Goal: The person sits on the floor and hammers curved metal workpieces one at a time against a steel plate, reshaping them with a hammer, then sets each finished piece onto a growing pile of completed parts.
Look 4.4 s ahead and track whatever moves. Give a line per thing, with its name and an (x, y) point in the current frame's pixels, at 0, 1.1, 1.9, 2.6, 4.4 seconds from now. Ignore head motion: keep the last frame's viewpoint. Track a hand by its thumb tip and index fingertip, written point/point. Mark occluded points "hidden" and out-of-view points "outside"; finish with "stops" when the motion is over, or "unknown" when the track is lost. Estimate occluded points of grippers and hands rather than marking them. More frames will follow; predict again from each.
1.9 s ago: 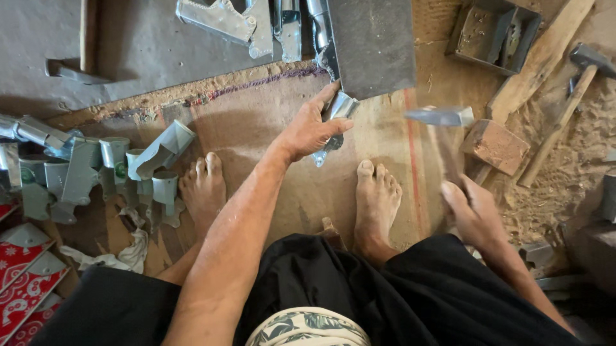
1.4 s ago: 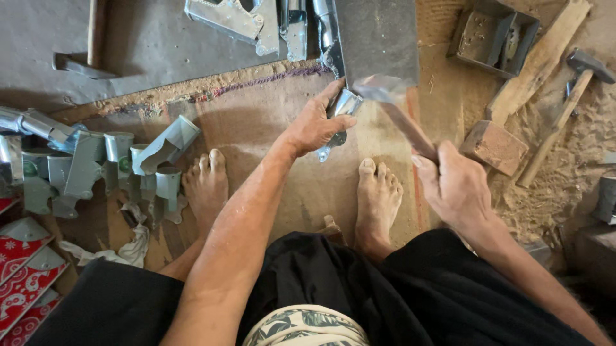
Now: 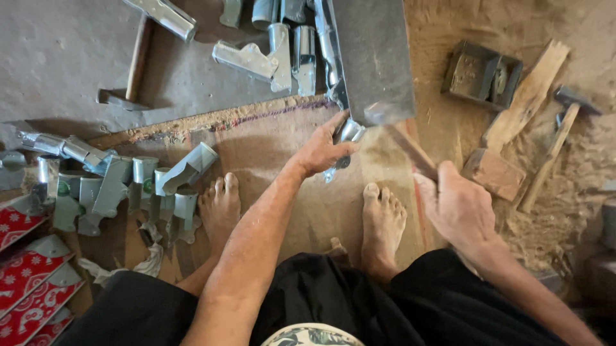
small wooden-handled hammer: (404, 140) (393, 149) (420, 142) (479, 201) (364, 185)
curved metal workpiece: (164, 14) (164, 14) (164, 14) (164, 14) outside
left hand: (355, 148)/(355, 111) (358, 144)/(355, 108) (357, 148)/(353, 111) (354, 145)/(352, 111) (178, 5)/outside
right hand: (421, 183)/(437, 184) (414, 189)/(433, 189) (428, 174)/(444, 174) (433, 178)/(430, 176) (393, 158)/(387, 158)

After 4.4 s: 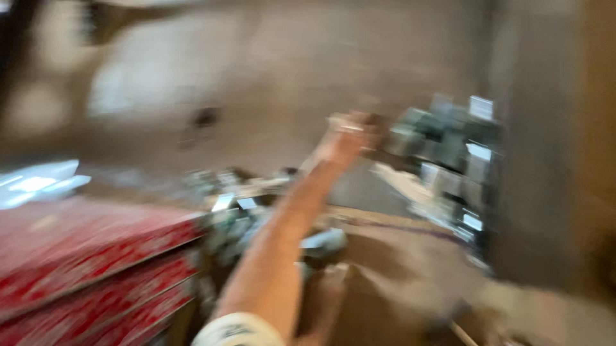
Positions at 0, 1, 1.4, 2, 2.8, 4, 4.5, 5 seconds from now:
small wooden-handled hammer: (464, 332) (464, 332) (464, 332) (469, 344) outside (542, 344) (538, 334) outside
curved metal workpiece: (352, 125) (418, 274) (409, 278) (464, 329) (475, 319) (475, 301) (478, 296) (480, 299)
left hand: (360, 140)/(366, 130) (409, 255)/(415, 251) (409, 256)/(413, 252) (474, 330)/(482, 293) (487, 322)/(482, 277) (490, 310)/(485, 268) stops
right hand: (519, 337)/(509, 331) (517, 307)/(516, 301) (499, 294)/(504, 292) (485, 330)/(480, 329) outside outside outside outside

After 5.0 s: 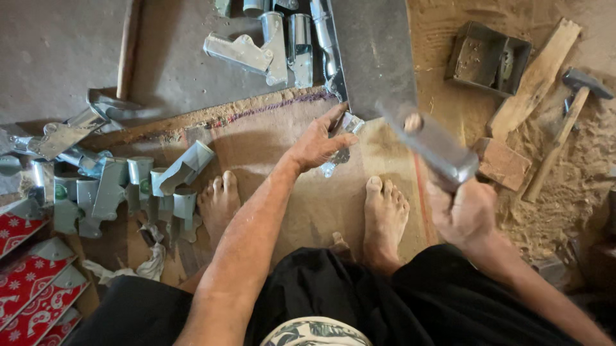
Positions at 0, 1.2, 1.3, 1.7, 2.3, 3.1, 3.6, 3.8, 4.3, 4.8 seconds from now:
small wooden-handled hammer: (433, 154) (393, 147) (403, 136) (391, 144) (482, 169) (554, 98) (358, 195) (363, 195) stops
curved metal workpiece: (343, 136) (342, 136) (343, 136) (341, 139) (343, 136) (343, 136) (212, 166) (221, 149) stops
curved metal workpiece: (238, 52) (238, 52) (238, 52) (238, 52) (238, 52) (238, 52) (238, 52) (238, 52) (228, 49) (175, 77)
left hand: (355, 140)/(348, 102) (356, 138)/(350, 100) (355, 139)/(351, 101) (356, 138)/(348, 100) (354, 139)/(347, 103) (354, 138)/(346, 108) (244, 166)/(244, 142) (195, 102)/(180, 80) (209, 38)/(208, 43) (140, 45)/(163, 28)
right hand: (427, 179)/(436, 185) (423, 179)/(434, 174) (424, 175)/(439, 174) (414, 177)/(432, 177) (429, 184)/(435, 180) (463, 165)/(472, 160) (384, 213)/(386, 208) (393, 194)/(386, 191) (396, 170)/(393, 171) (369, 120)/(366, 115)

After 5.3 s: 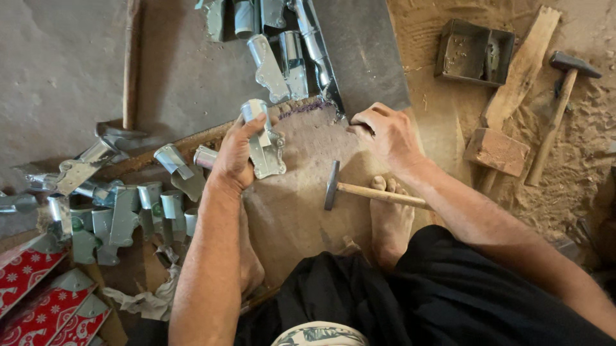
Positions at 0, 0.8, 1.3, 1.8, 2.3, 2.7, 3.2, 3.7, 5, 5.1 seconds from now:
small wooden-handled hammer: (366, 192) (366, 192) (366, 192) (363, 193) (391, 184) (397, 147) (394, 143) (421, 147) (403, 159) (405, 114)
curved metal workpiece: (263, 139) (336, 185) (344, 175) (340, 165) (344, 148) stops
left hand: (263, 116)/(269, 114) (354, 172)/(361, 146) (361, 181)/(363, 137) (356, 159)/(345, 126) (359, 143)/(346, 114) (358, 144)/(349, 112) (356, 144)/(351, 111) (357, 143)/(350, 111) stops
right hand: (354, 129)/(355, 123) (367, 166)/(356, 161) (367, 168)/(364, 166) (385, 204)/(395, 189) (416, 207)/(426, 205) (420, 182)/(439, 186) (422, 179)/(438, 179) (422, 171)/(437, 173) (424, 154)/(425, 155) (430, 147)/(441, 154)

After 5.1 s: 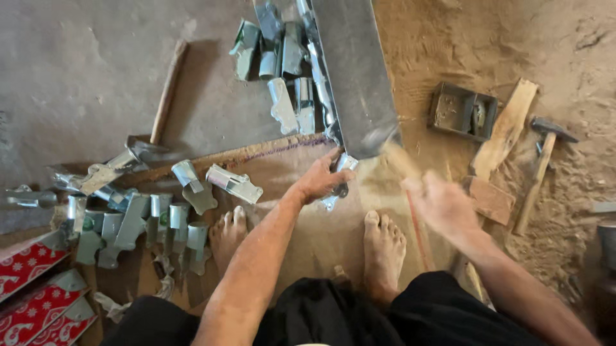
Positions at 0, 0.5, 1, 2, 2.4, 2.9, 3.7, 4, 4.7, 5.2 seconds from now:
small wooden-handled hammer: (397, 157) (450, 163) (370, 209) (365, 219) (365, 219) (365, 219) (365, 219) (365, 219) (382, 218) (387, 188)
curved metal workpiece: (340, 176) (341, 177) (261, 190) (213, 157) stops
curved metal workpiece: (282, 105) (282, 105) (282, 105) (282, 108) (250, 145) (271, 172) (332, 205) (327, 205) (338, 180) (336, 180)
left hand: (352, 174)/(348, 148) (352, 175)/(350, 148) (273, 188)/(282, 174) (285, 103)/(269, 102) (244, 133)/(253, 131) (266, 158)/(277, 151) (347, 210)/(350, 177) (344, 209)/(344, 180) (353, 178)/(351, 152) (353, 180)/(346, 151)
right hand: (418, 188)/(427, 195) (428, 196)/(436, 197) (390, 231)/(394, 242) (392, 207)/(389, 211) (355, 165)/(354, 162) (351, 166)/(353, 163) (350, 203)/(347, 204) (362, 220)/(366, 205) (404, 241)/(415, 241) (403, 217)/(420, 221)

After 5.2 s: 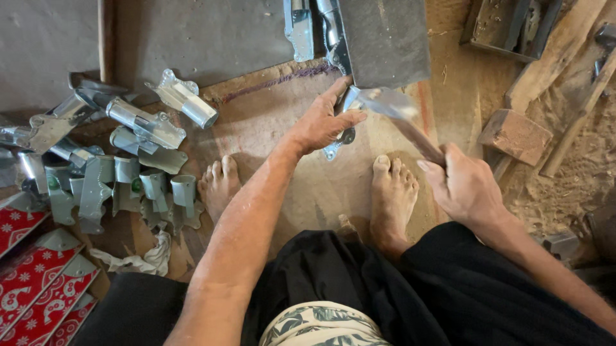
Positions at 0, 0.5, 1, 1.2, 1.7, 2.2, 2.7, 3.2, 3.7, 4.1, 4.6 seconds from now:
small wooden-handled hammer: (406, 127) (403, 123) (420, 123) (396, 121) (477, 196) (406, 115) (413, 95) (394, 148) (363, 173) stops
curved metal workpiece: (343, 118) (344, 117) (347, 113) (345, 114) (348, 115) (348, 115) (347, 114) (323, 120) (140, 76) (140, 70) (141, 61)
curved metal workpiece: (299, 29) (299, 29) (299, 29) (299, 29) (299, 29) (299, 29) (299, 29) (299, 29) (299, 29) (299, 29) (286, 34)
left hand: (364, 117)/(354, 78) (365, 115)/(358, 75) (363, 113)/(358, 77) (365, 115)/(362, 77) (363, 112)/(361, 72) (362, 113)/(362, 77) (360, 112)/(357, 74) (340, 104)/(334, 62) (185, 113)/(176, 97) (223, 48)/(204, 32) (293, 21)/(268, 30)
right hand: (424, 163)/(444, 166) (424, 160)/(447, 164) (428, 157)/(448, 158) (422, 160)/(443, 166) (440, 156)/(446, 155) (436, 131)/(456, 139) (432, 134)/(455, 138) (399, 180)/(404, 169) (516, 34)/(519, 24) (484, 27)/(485, 22) (532, 9)/(525, 16)

